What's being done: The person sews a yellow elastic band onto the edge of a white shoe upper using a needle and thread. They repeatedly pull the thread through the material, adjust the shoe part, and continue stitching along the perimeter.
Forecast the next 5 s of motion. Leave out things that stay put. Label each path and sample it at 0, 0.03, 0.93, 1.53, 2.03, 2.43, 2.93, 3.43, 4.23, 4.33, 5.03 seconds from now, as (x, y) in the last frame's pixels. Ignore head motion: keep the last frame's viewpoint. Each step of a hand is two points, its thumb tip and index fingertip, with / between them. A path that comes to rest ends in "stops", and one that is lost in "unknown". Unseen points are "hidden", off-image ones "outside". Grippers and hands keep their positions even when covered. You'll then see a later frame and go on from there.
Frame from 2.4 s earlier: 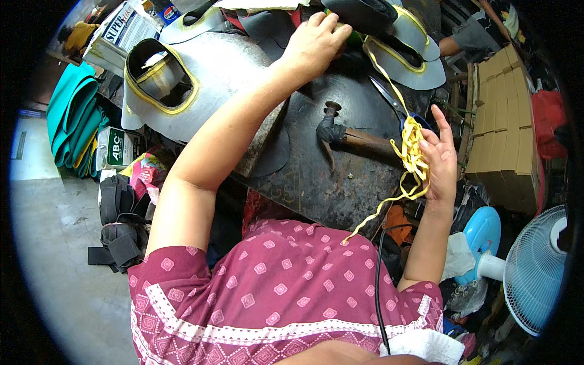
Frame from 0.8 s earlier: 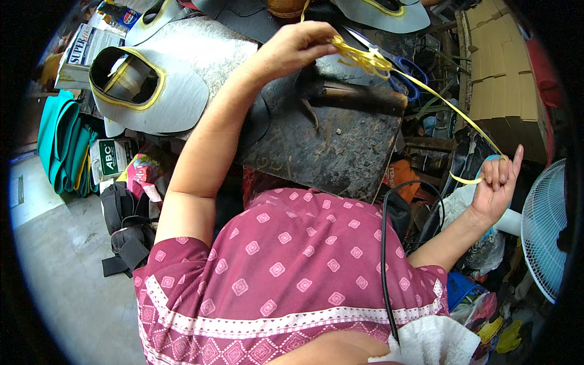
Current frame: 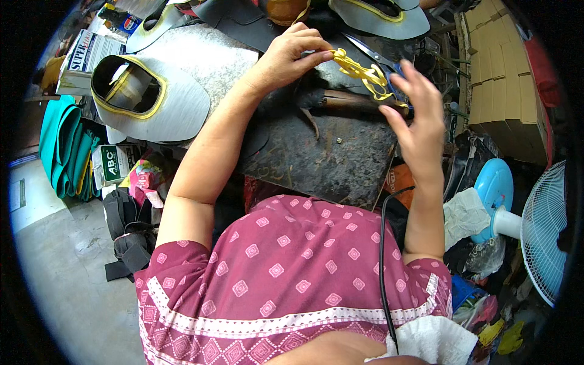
yellow elastic band: (363, 73) (364, 74) (337, 63) (360, 64) (355, 61) (388, 60) (375, 60) (438, 106) (433, 97) (435, 95) (419, 81)
left hand: (328, 57)/(328, 50) (329, 58)/(329, 52) (306, 42)/(306, 34) (308, 42)/(307, 36) (309, 44)/(320, 37) (297, 17)/(304, 6) (347, 70)/(343, 63) (313, 46)/(307, 42) (373, 101)/(401, 52) (405, 131)/(428, 70) (359, 68)/(358, 63)
right hand: (408, 108)/(417, 78) (391, 100)/(395, 69) (528, 227)/(539, 225) (475, 157)/(506, 126) (372, 83)/(367, 41) (407, 78)/(419, 32) (399, 79)/(414, 29) (553, 256)/(561, 239) (470, 113)/(487, 69) (475, 122)/(499, 67) (504, 147)/(522, 123)

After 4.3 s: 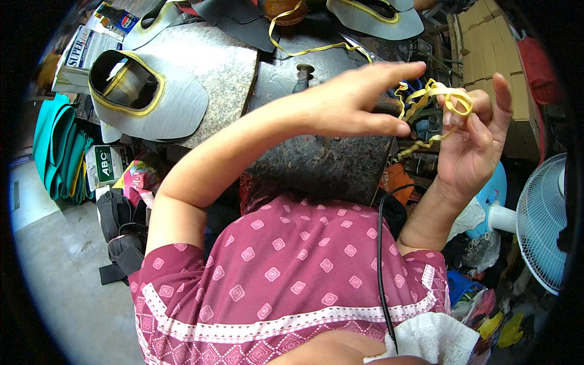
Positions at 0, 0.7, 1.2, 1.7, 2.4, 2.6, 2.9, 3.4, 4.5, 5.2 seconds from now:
yellow elastic band: (433, 96) (415, 83) (421, 113) (423, 111) (360, 60) (370, 69) stops
white shoe upper with glued edge: (151, 25) (151, 25) (151, 25) (151, 25) (151, 25) (151, 25) (151, 25) (151, 25) (151, 25) outside
white shoe upper with yellow trim: (148, 95) (148, 95) (148, 95) (148, 95) (148, 95) (148, 95) (148, 95) (148, 95) (129, 97) (133, 91)
left hand: (403, 132)/(424, 72) (356, 71)/(355, 66) (330, 52)/(326, 48) (363, 60)/(365, 54) (395, 108)/(398, 100) (367, 116)/(373, 107) (257, 93)/(249, 88) (156, 107)/(117, 110) (120, 95)/(74, 111) outside
right hand: (470, 121)/(492, 69) (497, 145)/(514, 122) (541, 277)/(536, 284) (545, 175)/(559, 173) (490, 117)/(492, 97) (471, 95)/(473, 75) (336, 79)/(317, 49) (249, 113)/(215, 98) (255, 102)/(229, 88) (253, 108)/(227, 93)

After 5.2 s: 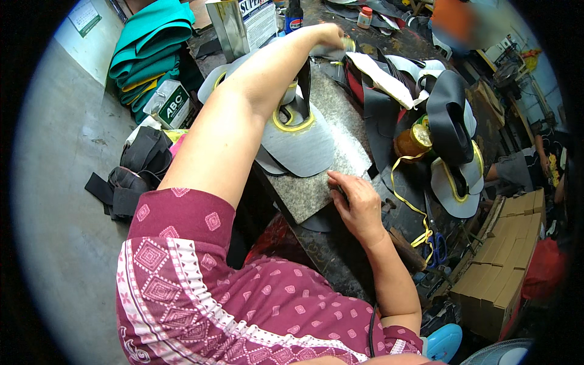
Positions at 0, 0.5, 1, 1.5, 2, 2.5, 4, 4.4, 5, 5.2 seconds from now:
yellow elastic band: (422, 224) (422, 224) (422, 224) (418, 225) (437, 242) (443, 229) (457, 236) (440, 251) (418, 229) (404, 242)
white shoe upper with glued edge: (336, 48) (342, 83) (350, 159) (350, 162) (344, 176) stops
left hand: (338, 47)/(338, 40) outside (339, 219)/(349, 211) (332, 224)/(344, 194) (370, 277)/(375, 260) (372, 279)/(370, 273) (404, 239)/(400, 250) (421, 269)/(407, 267) (366, 249)/(355, 248) (381, 254)/(372, 251)
right hand: (337, 194)/(332, 173) (351, 184)/(366, 149) (480, 231)/(495, 213) (392, 266)/(397, 254) (464, 294)/(483, 270) (505, 274)/(522, 249) (538, 242)/(542, 232) (510, 266)/(513, 238) (511, 222)/(527, 216) (402, 255)/(411, 217)

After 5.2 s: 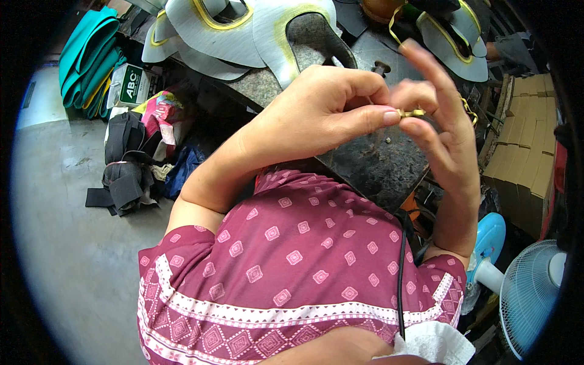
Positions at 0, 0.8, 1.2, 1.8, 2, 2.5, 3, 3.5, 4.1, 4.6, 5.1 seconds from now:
yellow elastic band: (418, 113) (372, 99) (401, 112) (353, 120) (350, 120) (381, 85) (365, 69) (366, 74) (362, 102) (349, 95) (343, 90)
white shoe upper with glued edge: (301, 33) (301, 33) (301, 33) (301, 33) (301, 33) (312, 39) (309, 25) (307, 35) (305, 41) (312, 77) (311, 78)
left hand: (388, 119)/(376, 121) (345, 94)/(343, 93) (318, 112)/(319, 107) (331, 118)/(327, 113) (340, 119)/(331, 112) (357, 91)/(355, 68) (360, 89)/(361, 71) (343, 85)/(336, 78) (344, 99)/(334, 93) (324, 118)/(329, 90) (322, 126)/(333, 90)
right hand: (418, 117)/(411, 65) (388, 103)/(381, 55) (447, 84)/(448, 47) (363, 115)/(357, 78) (355, 126)/(348, 87) (393, 83)/(398, 26) (373, 69)/(365, 10) (381, 75)/(377, 8) (353, 75)/(343, 28) (361, 87)/(347, 40) (351, 82)/(341, 38)

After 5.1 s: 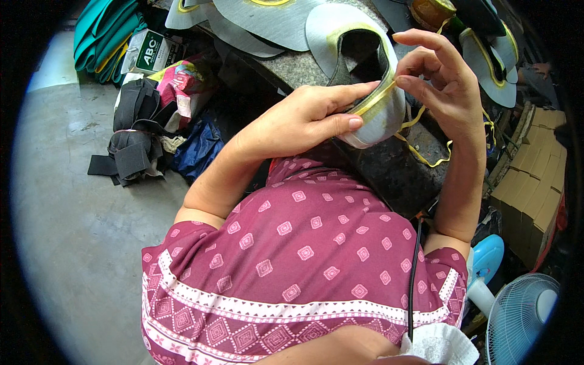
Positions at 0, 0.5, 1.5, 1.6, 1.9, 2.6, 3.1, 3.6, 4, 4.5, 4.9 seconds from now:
yellow elastic band: (387, 89) (376, 95) (377, 98) (377, 98) (378, 93) (371, 90) (370, 96) (373, 94) (366, 91) (373, 89) (375, 88)
white shoe upper with glued edge: (358, 69) (354, 68) (357, 79) (357, 79) (355, 73) (350, 72) (355, 82) (350, 89) (349, 91) (355, 87) (358, 88)
left hand: (360, 121)/(375, 86) (359, 118)/(359, 84) (358, 129)/(368, 94) (358, 127)/(368, 93) (356, 117)/(366, 87) (364, 103)/(362, 84) (363, 123)/(369, 94) (359, 108)/(357, 97) (354, 109)/(358, 99) (360, 98)/(355, 94) (363, 99)/(360, 95)
right hand: (396, 82)/(394, 35) (369, 101)/(359, 59) (387, 91)/(377, 51) (387, 91)/(377, 51) (392, 88)/(383, 44) (372, 92)/(361, 59) (380, 88)/(369, 56) (371, 98)/(362, 64) (379, 87)/(367, 59) (384, 90)/(384, 56) (384, 89)/(387, 56)

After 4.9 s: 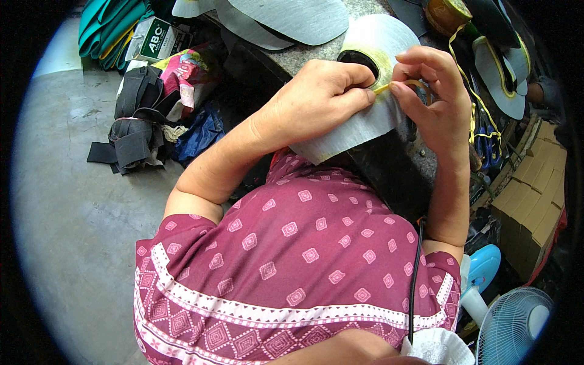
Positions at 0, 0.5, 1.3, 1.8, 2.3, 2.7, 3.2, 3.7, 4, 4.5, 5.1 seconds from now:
yellow elastic band: (383, 88) (395, 86) (402, 79) (398, 85) (392, 89) (388, 95) (381, 86) (376, 97) (372, 94) (370, 94) (396, 93)
white shoe upper with glued edge: (367, 86) (363, 89) (366, 50) (364, 59) (357, 63) (351, 73) (347, 74) (343, 80) (341, 82) (340, 84) (392, 60)
left hand: (371, 97)/(367, 94) (383, 102)/(372, 103) (373, 72)/(385, 62) (376, 83)/(375, 77) (374, 96)/(365, 81) (366, 100)/(361, 87) (365, 98)/(360, 87) (358, 111)/(349, 99) (359, 113)/(350, 104) (359, 111)/(352, 102) (376, 95)/(374, 78)
right hand: (393, 89)/(399, 56) (390, 90)/(396, 61) (416, 89)/(421, 57) (415, 90)/(410, 45) (402, 93)/(396, 47) (398, 95)/(397, 42) (389, 84)/(381, 39) (387, 93)/(380, 51) (378, 89)/(374, 49) (375, 92)/(369, 58) (407, 98)/(410, 65)

